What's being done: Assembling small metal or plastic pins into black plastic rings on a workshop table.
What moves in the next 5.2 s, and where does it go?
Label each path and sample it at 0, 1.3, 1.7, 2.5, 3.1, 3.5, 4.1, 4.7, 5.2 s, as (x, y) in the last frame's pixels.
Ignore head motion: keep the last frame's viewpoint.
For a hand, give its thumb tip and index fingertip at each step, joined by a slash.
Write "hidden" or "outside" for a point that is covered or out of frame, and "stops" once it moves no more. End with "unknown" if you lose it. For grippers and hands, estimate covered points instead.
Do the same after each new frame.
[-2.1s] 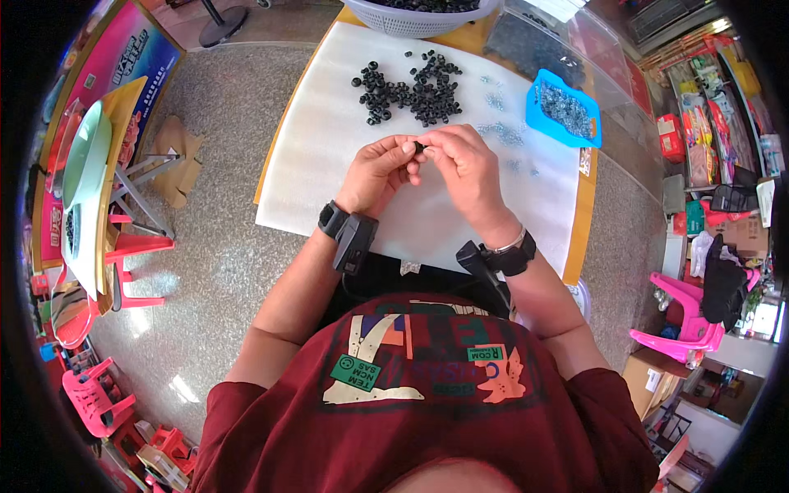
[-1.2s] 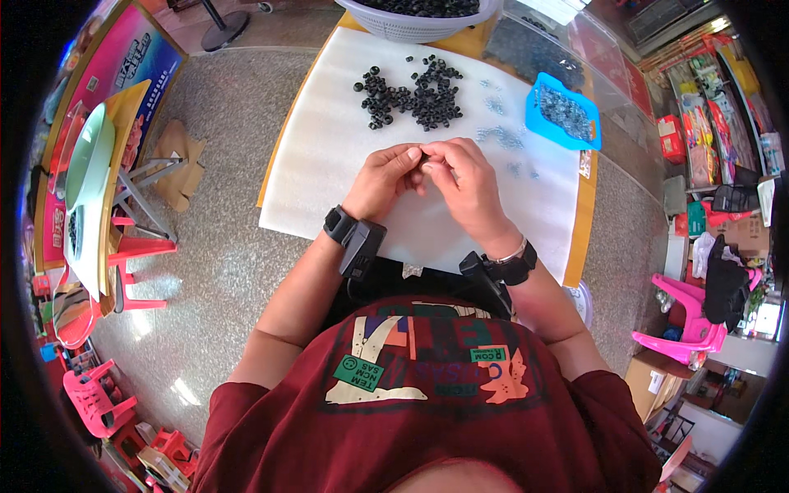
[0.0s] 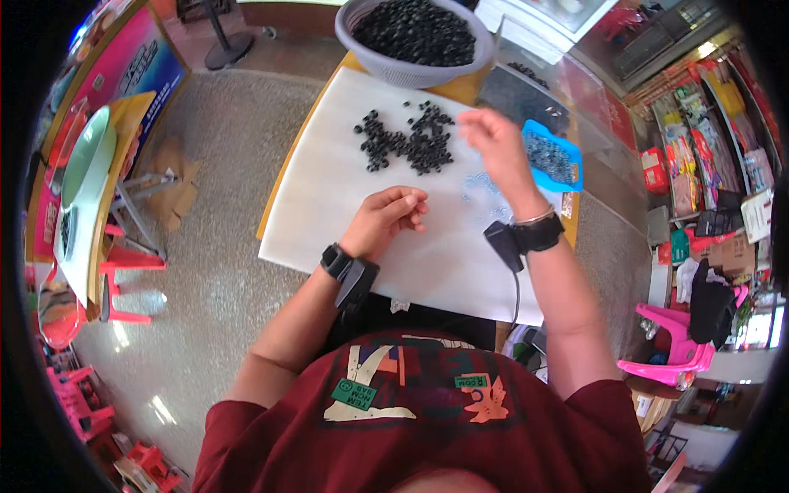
right hand: (465, 130)/(465, 119) (429, 207)/(431, 212) (476, 186)/(478, 189) (489, 194)/(489, 192) (482, 208)/(476, 192) (481, 232)/(478, 217) (475, 238)/(475, 218) (467, 239)/(467, 223) (467, 207)/(467, 202)

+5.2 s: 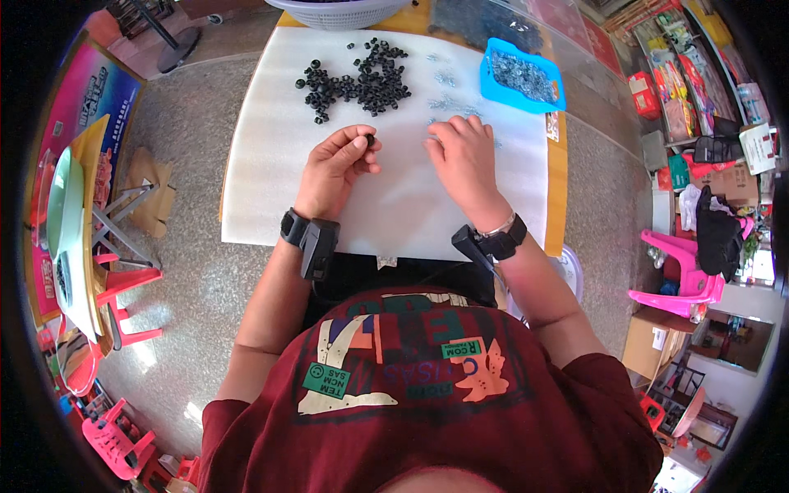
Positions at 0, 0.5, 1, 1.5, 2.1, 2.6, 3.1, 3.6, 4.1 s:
black plastic ring: (370, 139) (370, 138) (371, 141) (366, 136) (351, 140) (358, 130) (367, 139) hidden hidden
small clear bluish insert: hidden (384, 130) (371, 142) (368, 136) (352, 140) hidden hidden hidden hidden
left hand: (359, 140)/(374, 132) (360, 139)/(375, 132) (364, 141)/(378, 136) (355, 138)/(370, 131) (338, 141)/(354, 131) (346, 133)/(362, 123) (360, 139)/(374, 131) (366, 141)/(385, 141) (358, 135)/(377, 137)
right hand: (437, 143)/(436, 138) (396, 133)/(389, 124) (383, 148)/(374, 134) (386, 136)/(381, 121) (337, 118)/(338, 111) (375, 124)/(366, 115) (378, 140)/(367, 129) (381, 154)/(373, 141) (389, 151)/(383, 141)

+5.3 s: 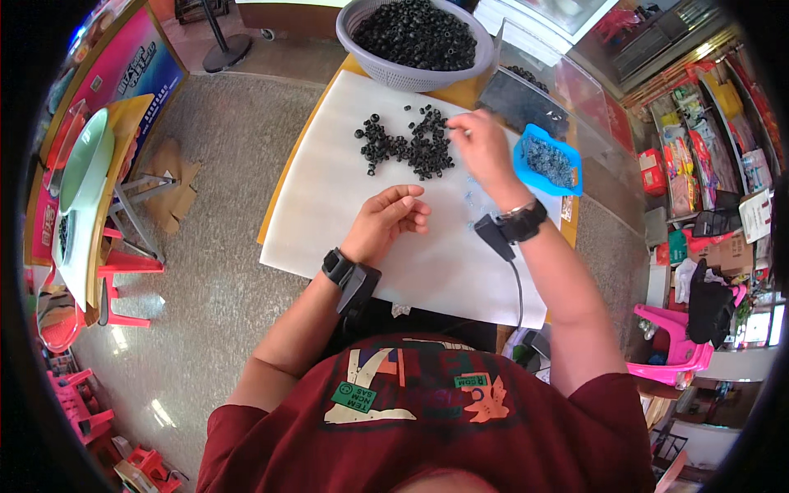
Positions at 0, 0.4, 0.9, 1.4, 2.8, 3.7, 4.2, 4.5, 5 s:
black plastic ring: hidden hidden (410, 188) (417, 200) (401, 194) (421, 204) (413, 196) stops
small clear bluish insert: hidden hidden hidden hidden (509, 206) (424, 207) hidden hidden hidden
left hand: (408, 198)/(421, 193) (409, 197)/(422, 192) (398, 190)/(410, 184) (405, 197)/(413, 191) (393, 187)/(406, 187) (414, 202)/(425, 200) (404, 192)/(415, 190) stops
right hand: (455, 131)/(455, 127) (423, 140)/(422, 137) (420, 191)/(417, 183) (426, 209)/(424, 194) (511, 211)/(511, 209) (429, 209)/(439, 212) (447, 177)/(450, 176) (441, 173)/(443, 171) (430, 192)/(425, 187)

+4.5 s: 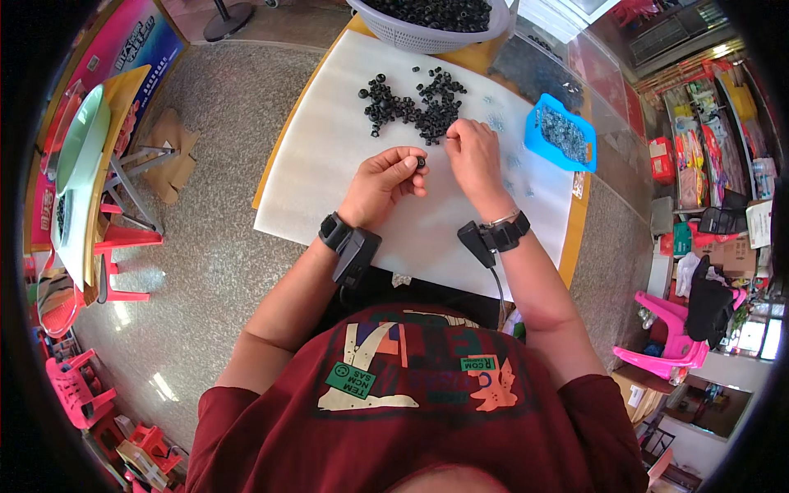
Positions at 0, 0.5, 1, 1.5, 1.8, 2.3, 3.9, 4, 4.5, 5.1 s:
right hand: (450, 138)/(452, 136) (438, 156)/(432, 151) (435, 171)/(433, 159) (435, 173)/(434, 164) (434, 178)/(435, 173) (434, 180)/(436, 172) (398, 98)/(403, 101) (400, 98)/(404, 101) (391, 103)/(388, 98) (426, 162)/(418, 153)

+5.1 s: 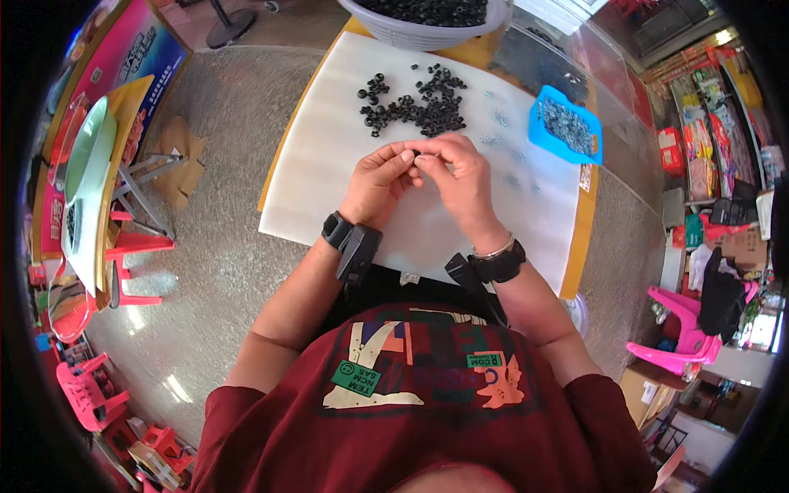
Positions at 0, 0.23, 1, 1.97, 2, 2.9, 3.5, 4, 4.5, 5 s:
small clear bluish insert: hidden hidden hidden hidden hidden hidden hidden (516, 158) (435, 161) (429, 164)
right hand: (425, 159)/(417, 150) (432, 166)/(433, 162) (435, 173)/(441, 170) (445, 168)/(451, 169) (444, 168)/(450, 168) (448, 167)/(454, 165) (516, 164)/(516, 165) (518, 162)/(520, 161) (447, 166)/(445, 160) (434, 172)/(434, 162)

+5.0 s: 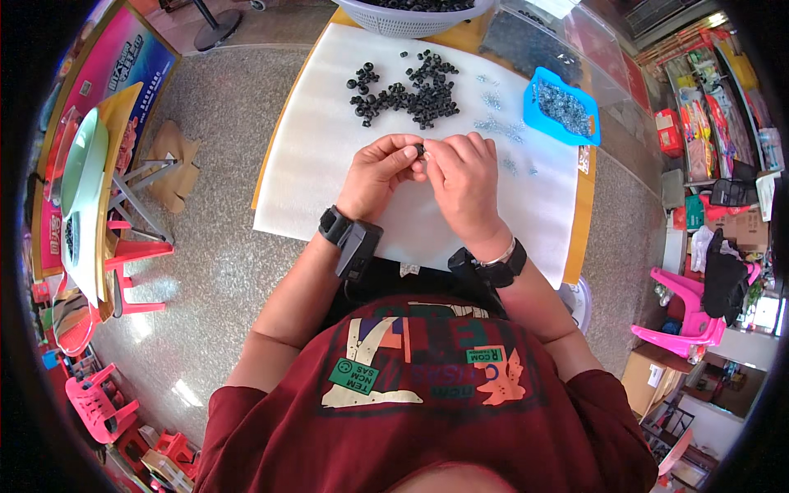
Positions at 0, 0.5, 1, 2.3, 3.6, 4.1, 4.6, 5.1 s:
black plastic ring: (419, 149) (406, 140) (411, 143) (420, 155) (426, 158) hidden hidden hidden
small clear bluish insert: (423, 150) (407, 140) hidden hidden hidden hidden hidden hidden
left hand: (409, 148)/(420, 143) (396, 140)/(407, 131) (399, 142)/(414, 134) (414, 154)/(427, 152) (411, 153)/(420, 138) (411, 149)/(425, 144) (396, 138)/(409, 142) (396, 139)/(401, 124)
right hand: (429, 158)/(429, 149) (460, 145)/(459, 129) (441, 146)/(439, 141) (429, 165)/(430, 152) (439, 153)/(436, 143) (473, 66)/(469, 57) (381, 98)/(376, 96) (415, 134)/(412, 122)

